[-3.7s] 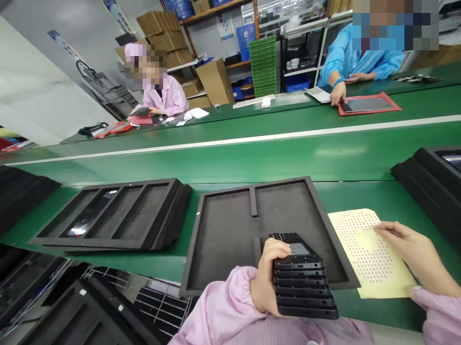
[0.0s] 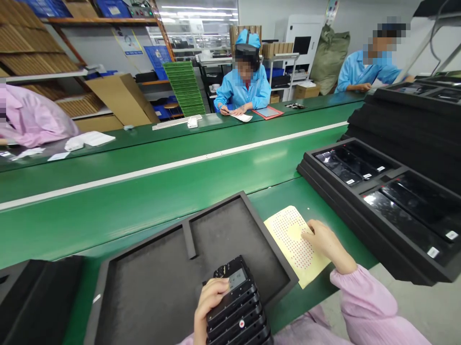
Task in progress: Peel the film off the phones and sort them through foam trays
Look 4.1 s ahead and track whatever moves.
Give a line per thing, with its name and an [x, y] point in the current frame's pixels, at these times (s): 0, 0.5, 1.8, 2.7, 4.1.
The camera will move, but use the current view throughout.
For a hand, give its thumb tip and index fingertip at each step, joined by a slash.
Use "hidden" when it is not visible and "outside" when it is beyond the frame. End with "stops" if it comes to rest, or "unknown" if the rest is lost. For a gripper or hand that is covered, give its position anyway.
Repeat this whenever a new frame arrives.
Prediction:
stack of black phones: [236, 307] [236, 308] [236, 326] [232, 334] [235, 317]
yellow sticker sheet: [296, 243] [298, 243] hidden [264, 260] [292, 238]
left hand: [213, 322]/[218, 301] [214, 317]/[218, 301] outside/[220, 307] outside/[215, 310] [246, 340]/[219, 302]

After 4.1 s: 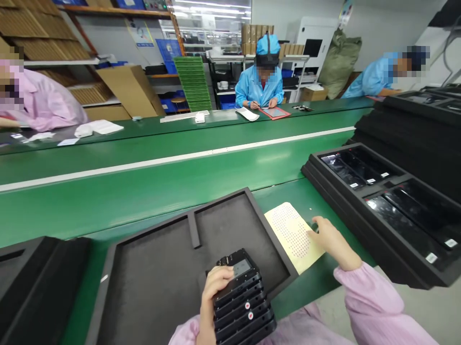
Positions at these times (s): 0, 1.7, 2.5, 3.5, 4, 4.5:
stack of black phones: [241, 301] [240, 308] [235, 308] [241, 310] stops
yellow sticker sheet: [294, 236] [289, 228] stops
left hand: [250, 322]/[226, 286] outside/[227, 290] outside/[225, 293] outside/[226, 294] unknown
right hand: [306, 225]/[308, 223] [306, 218]/[307, 222] outside [265, 338]/[244, 306] [271, 339]/[256, 294] [260, 307]/[257, 291]

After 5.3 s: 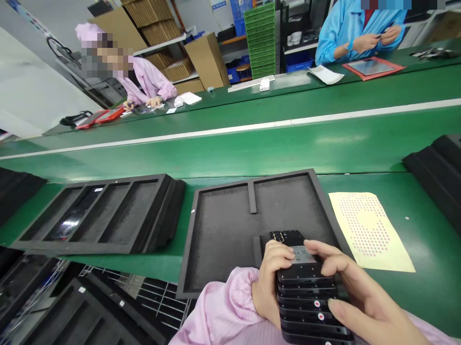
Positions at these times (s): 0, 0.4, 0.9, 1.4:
stack of black phones: [308, 289] [305, 283] [305, 263] [298, 254]
black phone: hidden hidden [325, 251] [405, 245]
right hand: [323, 295]/[322, 283] [321, 275]/[323, 273] [345, 234]/[342, 245] outside/[439, 231]

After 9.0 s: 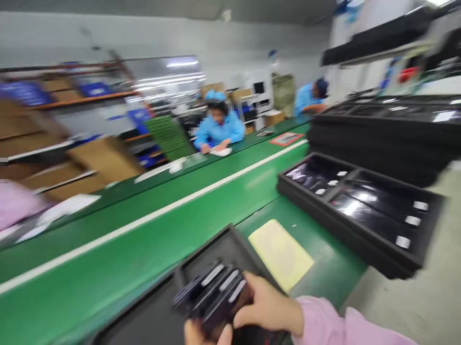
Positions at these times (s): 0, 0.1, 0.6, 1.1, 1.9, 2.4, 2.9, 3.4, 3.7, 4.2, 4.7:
stack of black phones: [212, 297] [220, 316] outside outside outside outside [217, 312] [228, 331] [225, 330] stops
right hand: [225, 334]/[224, 298] [223, 343]/[220, 303] outside/[223, 344] outside outside outside [228, 262]/[226, 256] [208, 288]/[207, 278] [212, 293]/[208, 280] stops

